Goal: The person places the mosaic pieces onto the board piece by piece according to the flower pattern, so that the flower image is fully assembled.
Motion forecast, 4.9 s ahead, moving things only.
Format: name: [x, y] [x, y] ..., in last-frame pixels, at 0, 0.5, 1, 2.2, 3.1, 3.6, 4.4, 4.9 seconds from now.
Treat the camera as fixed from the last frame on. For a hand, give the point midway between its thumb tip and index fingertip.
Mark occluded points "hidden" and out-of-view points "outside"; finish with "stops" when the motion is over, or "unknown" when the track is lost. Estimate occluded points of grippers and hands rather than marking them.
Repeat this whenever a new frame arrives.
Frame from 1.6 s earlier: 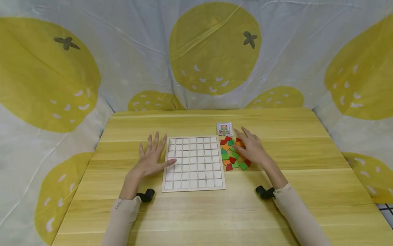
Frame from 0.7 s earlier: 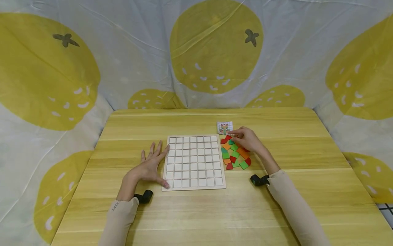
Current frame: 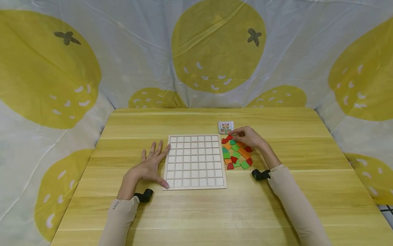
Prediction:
red quarter-circle tile: [230, 137] [232, 138] [234, 140] [233, 138] [203, 144] stops
right hand: [227, 137] [230, 137] [233, 139] [230, 139] [200, 144] [199, 144] [203, 143] [226, 139]

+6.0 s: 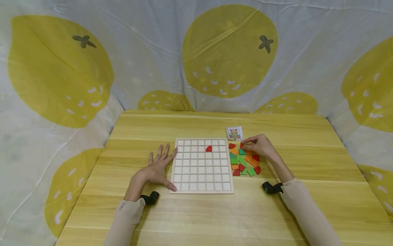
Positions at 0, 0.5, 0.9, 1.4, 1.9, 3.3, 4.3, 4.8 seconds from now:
red triangle tile: [242, 146] [240, 145] [240, 146] [240, 144] [222, 143] [201, 148] stops
right hand: [238, 147] [235, 147] [237, 148] [236, 146] [218, 145] [198, 149] [228, 144] [229, 145]

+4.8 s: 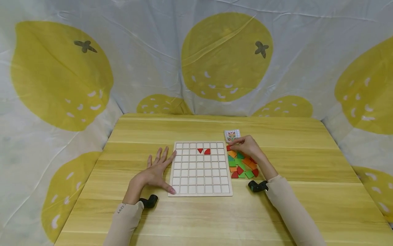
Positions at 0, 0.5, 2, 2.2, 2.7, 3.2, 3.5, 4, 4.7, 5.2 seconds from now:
red quarter-circle tile: [229, 148] [229, 149] [230, 148] [229, 148] [223, 146] [197, 150] [195, 152] stops
right hand: [227, 147] [228, 148] [226, 150] [225, 150] [217, 148] [192, 152] [189, 153] [189, 153] [205, 148] [231, 153]

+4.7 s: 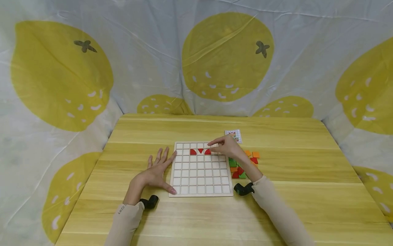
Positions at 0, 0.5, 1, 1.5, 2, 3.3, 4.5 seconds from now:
orange square tile: [235, 155] [235, 155] [235, 152] [234, 153] [233, 153] [208, 156] [208, 156]
right hand: [205, 148] [232, 153] [233, 151] [232, 155] [231, 155] [205, 157] [245, 151]

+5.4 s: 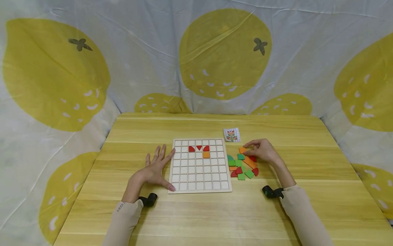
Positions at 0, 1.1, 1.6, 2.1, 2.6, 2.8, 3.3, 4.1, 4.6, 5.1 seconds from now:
orange square tile: [243, 150] [206, 154] [201, 155] stops
orange square tile: [254, 152] [254, 152] [254, 152] [254, 152] [254, 152] [254, 152] [254, 152] [254, 152] [236, 149] [200, 154]
right hand: [240, 151] [203, 155] [198, 156] [196, 156] [201, 153] [216, 149] [249, 151] [253, 153] [234, 151] [199, 155]

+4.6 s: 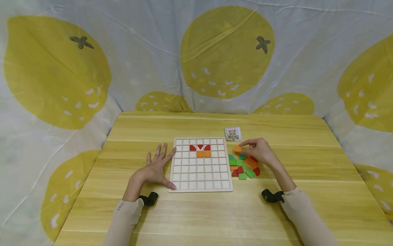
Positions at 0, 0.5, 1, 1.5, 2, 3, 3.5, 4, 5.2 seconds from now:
orange square tile: [238, 149] [201, 153] [196, 154] [195, 154] stops
orange square tile: [249, 161] [249, 161] [249, 161] [249, 161] [249, 161] [249, 161] [248, 159] [247, 155] [245, 150]
right hand: [236, 150] [200, 154] [194, 155] [192, 155] [189, 155] [241, 156] [245, 159] [243, 156] [242, 151]

